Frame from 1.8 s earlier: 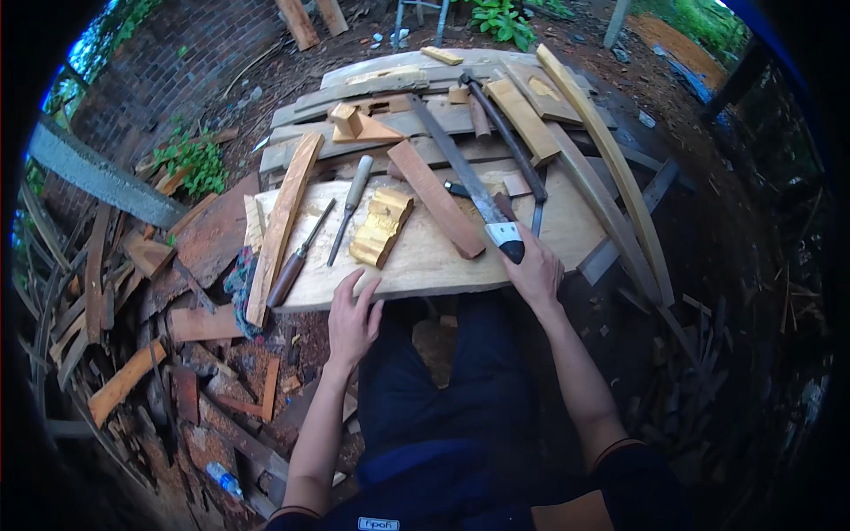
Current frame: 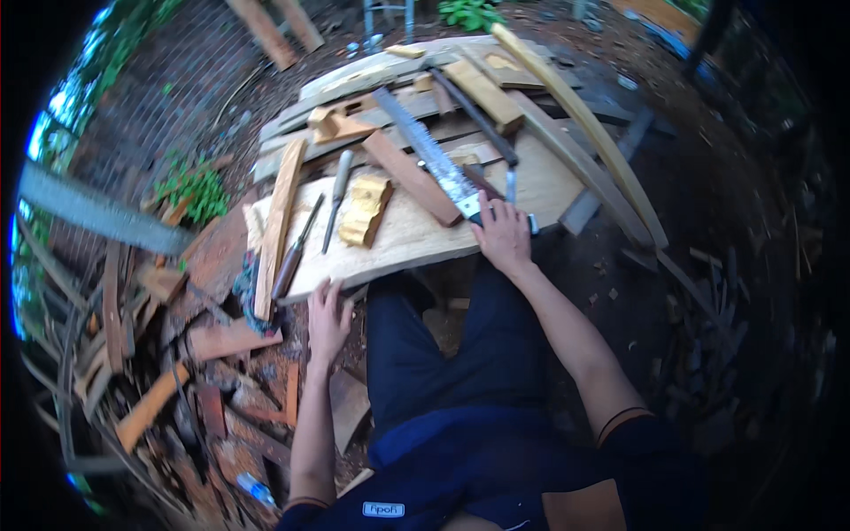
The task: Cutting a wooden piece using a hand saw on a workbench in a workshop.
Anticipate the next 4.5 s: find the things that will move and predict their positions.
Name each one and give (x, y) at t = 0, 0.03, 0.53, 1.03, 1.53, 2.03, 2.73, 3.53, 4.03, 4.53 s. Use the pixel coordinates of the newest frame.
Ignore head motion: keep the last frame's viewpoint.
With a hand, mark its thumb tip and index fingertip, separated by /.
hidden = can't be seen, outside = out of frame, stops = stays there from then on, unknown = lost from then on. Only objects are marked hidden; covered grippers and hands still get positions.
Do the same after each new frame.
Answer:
hand saw: (436, 161) (437, 160) (438, 168) (429, 184) (413, 184) (432, 168) (437, 160) (441, 165) stops
small flat yellow wood piece: (405, 52) (405, 52) (405, 52) (405, 52) (394, 49) (373, 128) (402, 168) (351, 219) (373, 223) (317, 214)
long reddish-brown wood block: (410, 178) (410, 178) (410, 178) (410, 178) (410, 178) (410, 178) (395, 159) (368, 204) (388, 211) (335, 204)
left hand: (350, 302)/(341, 278) (353, 306)/(345, 282) (403, 259)/(406, 233) (411, 70)/(404, 69) (397, 50)/(393, 48) (363, 144)/(361, 130) (446, 185)/(401, 160) (352, 252)/(354, 207) (373, 251)/(371, 209) (332, 246)/(311, 202)
right hand: (478, 228)/(487, 192) (475, 229)/(484, 192) (480, 244)/(489, 205) (477, 254)/(484, 218) (475, 256)/(477, 223) (475, 247)/(487, 208) (477, 228)/(487, 193) (478, 227)/(487, 195) stops

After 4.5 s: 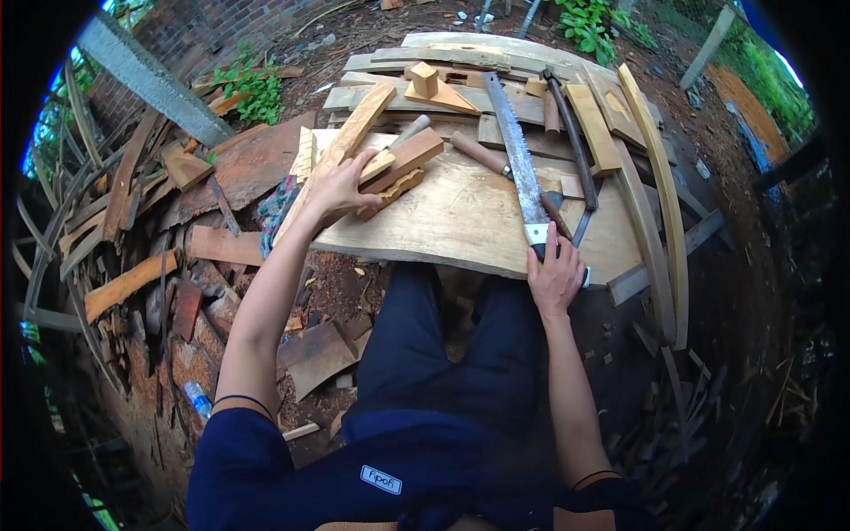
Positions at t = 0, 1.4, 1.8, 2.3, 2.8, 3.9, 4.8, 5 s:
hand saw: (522, 173) (516, 168) (519, 165) (520, 172) (544, 169) (514, 177) (497, 217) (499, 216)
small flat yellow wood piece: (373, 166) (463, 176) (451, 185) (453, 217) (479, 184) (467, 186) stops
long reddish-brown wood block: (397, 163) (474, 176) (467, 173) (472, 201) (495, 176) (485, 181) stops
left hand: (376, 204)/(372, 151) (473, 198)/(458, 166) (458, 208)/(444, 170) (451, 233)/(450, 194) (470, 194)/(479, 163) (471, 206)/(454, 175) (471, 211)/(456, 180) (469, 213)/(453, 170)
right hand: (533, 251)/(555, 224) (527, 253)/(550, 225) (530, 252)/(554, 223) (565, 217)/(575, 194) (540, 251)/(563, 222) (545, 283)/(551, 271) (530, 319)/(535, 304) (529, 316)/(535, 305)

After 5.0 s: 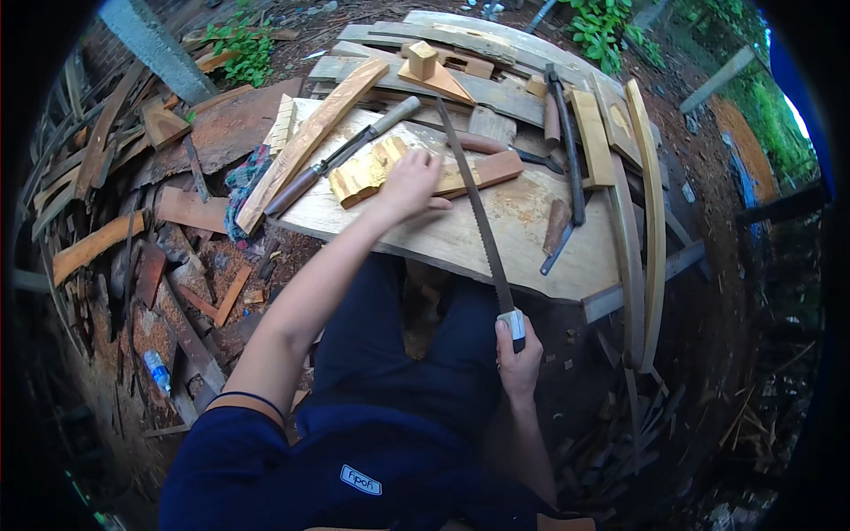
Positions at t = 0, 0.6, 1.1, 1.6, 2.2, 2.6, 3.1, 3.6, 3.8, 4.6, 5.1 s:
left hand: (448, 206)/(437, 159) (450, 166)/(441, 167) (441, 174)/(433, 171) (447, 171)/(438, 169) (452, 168)/(441, 163) (449, 172)/(437, 172) (443, 172)/(432, 170) (450, 169)/(439, 169) stops
right hand: (499, 323)/(506, 311) (494, 322)/(502, 309) (489, 340)/(506, 320) (498, 325)/(511, 308) (485, 322)/(499, 304) (485, 337)/(504, 318) (484, 323)/(498, 305) (487, 303)/(500, 285) (483, 301)/(496, 282) (478, 319)/(493, 298) (482, 320)/(494, 298)

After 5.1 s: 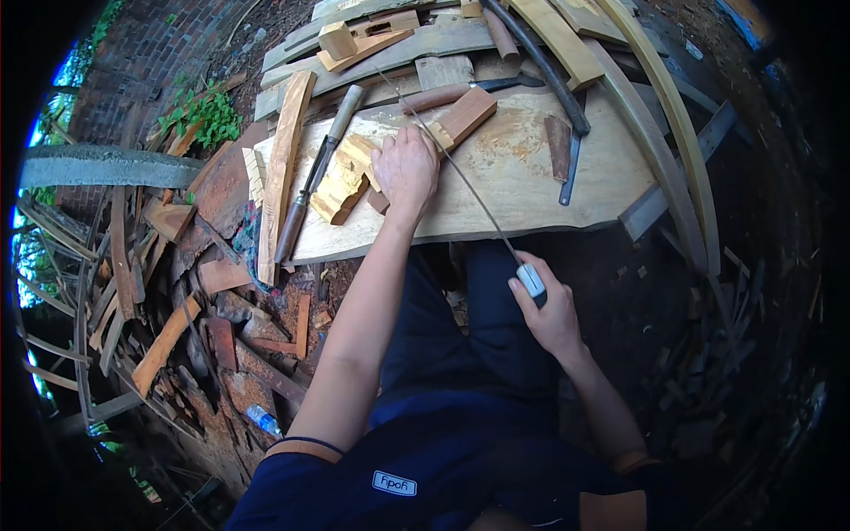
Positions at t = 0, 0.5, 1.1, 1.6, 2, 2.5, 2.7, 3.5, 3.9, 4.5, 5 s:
hand saw: (465, 182) (448, 153) (446, 153) (444, 147) (445, 142) (456, 132) (469, 143) (462, 171) (468, 173) (460, 202) (452, 204)
small flat yellow wood piece: (433, 139) (436, 139) (435, 142) (425, 142) (420, 145) (419, 134) (428, 147) (434, 139) (437, 136) (426, 167) (420, 166)
left hand: (424, 136)/(414, 142) (426, 135)/(418, 141) (427, 135)/(419, 143) (430, 138)/(412, 129) (429, 140)/(403, 135) (416, 147)/(408, 137) (432, 170)/(423, 157) (423, 130)/(417, 144) (424, 130)/(415, 144) (413, 155)/(405, 166) (408, 157)/(402, 167)
right hand: (511, 281)/(518, 253) (494, 250)/(502, 224) (492, 247)/(500, 220) (491, 240)/(499, 215) (493, 233)/(502, 209) (508, 244)/(516, 214) (516, 253)/(524, 225) (511, 274)/(520, 242) (516, 277)/(523, 244) (521, 301)/(524, 268) (503, 295)/(508, 261)

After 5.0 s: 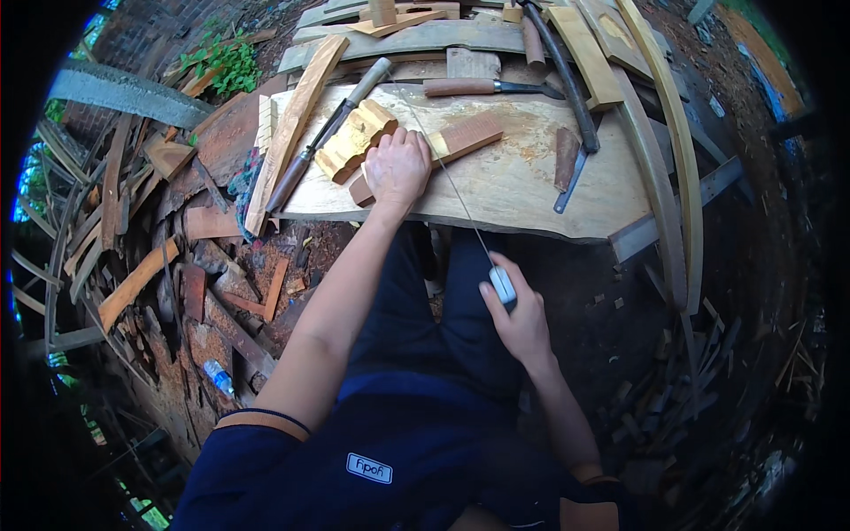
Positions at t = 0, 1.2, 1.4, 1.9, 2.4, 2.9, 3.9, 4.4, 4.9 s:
hand saw: (453, 189) (450, 168) (449, 147) (452, 160) (450, 150) (442, 135) (454, 155) (462, 176) (469, 183)
left hand: (419, 137)/(411, 146) (425, 135)/(420, 143) stops
right hand: (484, 286)/(495, 254) (483, 263)/(493, 233) (483, 250)/(493, 223) (487, 269)/(497, 243) (485, 255)/(495, 230) (479, 235)/(490, 213) (490, 270)/(501, 244) (500, 300)/(507, 269) (508, 304)/(515, 275)

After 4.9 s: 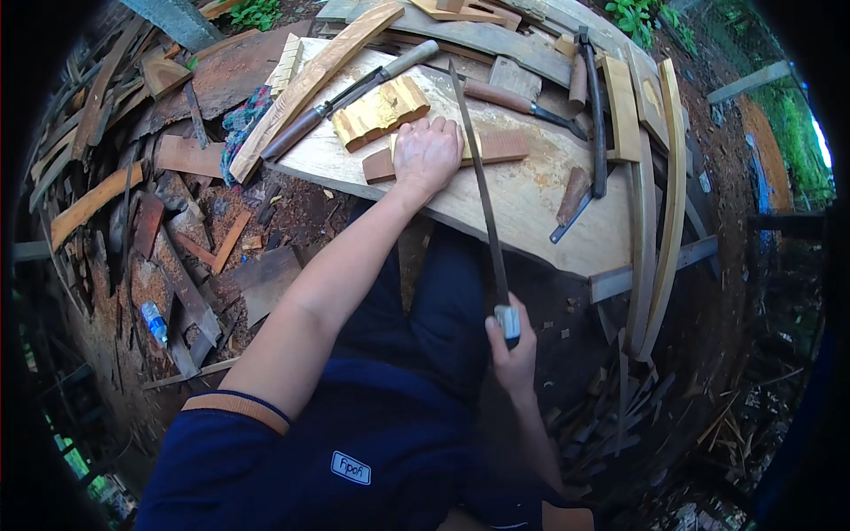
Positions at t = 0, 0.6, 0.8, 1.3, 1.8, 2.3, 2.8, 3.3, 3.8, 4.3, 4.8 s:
hand saw: (482, 190) (477, 146) (480, 180) (482, 186) (473, 149) (479, 145) (478, 144) (477, 145) (479, 144) (478, 148) (474, 150)
left hand: (456, 131)/(444, 137) (462, 131)/(451, 137) (458, 131)/(446, 137) (458, 131)/(447, 137) (465, 149)/(467, 136) outside outside outside (407, 519)/(411, 515) outside/(516, 524) (484, 499)/(488, 491)
right hand: (491, 316)/(502, 289) (480, 261)/(493, 241) (488, 310)/(501, 282) (488, 315)/(501, 285) (483, 261)/(496, 234) (486, 257)/(501, 232) (483, 257)/(502, 232) (486, 256)/(502, 230) (487, 254)/(502, 226) (486, 261)/(501, 231) (484, 261)/(499, 232)

